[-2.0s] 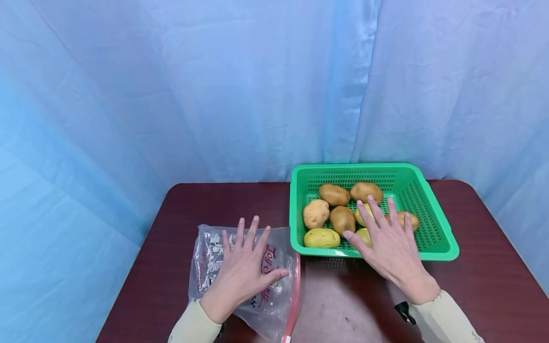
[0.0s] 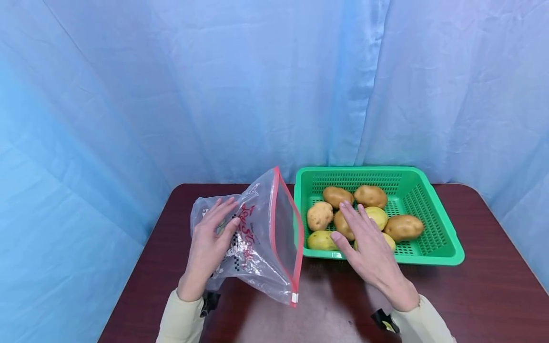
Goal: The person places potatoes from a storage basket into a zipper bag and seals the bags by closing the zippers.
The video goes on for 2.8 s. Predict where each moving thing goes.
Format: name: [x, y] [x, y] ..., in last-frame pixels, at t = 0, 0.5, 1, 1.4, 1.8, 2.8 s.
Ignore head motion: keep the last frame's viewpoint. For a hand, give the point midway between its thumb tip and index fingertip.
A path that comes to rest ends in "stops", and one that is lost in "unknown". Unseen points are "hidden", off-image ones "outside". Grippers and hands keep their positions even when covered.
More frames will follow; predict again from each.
clear zipper bag with red seal: [250, 238] [263, 232] [268, 231] [275, 231] [283, 232] [278, 231]
left hand: [243, 210] [254, 203] [261, 200] [271, 202] [284, 210] [286, 226]
right hand: [339, 218] [323, 213] [309, 219] [307, 218] [310, 221] [354, 208]

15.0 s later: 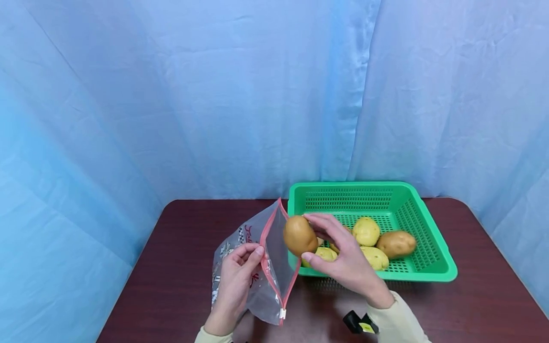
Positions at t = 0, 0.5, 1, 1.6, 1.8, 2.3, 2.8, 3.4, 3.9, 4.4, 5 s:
oval brown potato: [300, 236] [286, 243] [282, 248] hidden hidden hidden hidden hidden hidden hidden hidden
right hand: [307, 235] [290, 243] [285, 250] [302, 256] [316, 254] [358, 243] [384, 234] [387, 235] [383, 239] [388, 243] [395, 236]

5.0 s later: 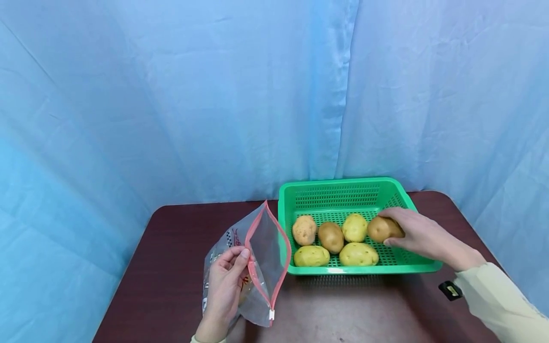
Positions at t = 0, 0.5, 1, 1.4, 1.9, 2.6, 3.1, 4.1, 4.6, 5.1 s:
large oblong brown potato: [385, 230] [388, 224] [382, 224] [371, 224] [338, 227] [280, 245] [262, 255] [238, 250] stops
left hand: [254, 248] [253, 246] [256, 246] [256, 246] [257, 246] [258, 246] [254, 247] [234, 241] [242, 245] [242, 246]
right hand: [383, 230] [386, 225] [383, 224] [374, 225] [343, 227] [287, 242] [285, 244] [281, 245] [299, 238] [315, 230]

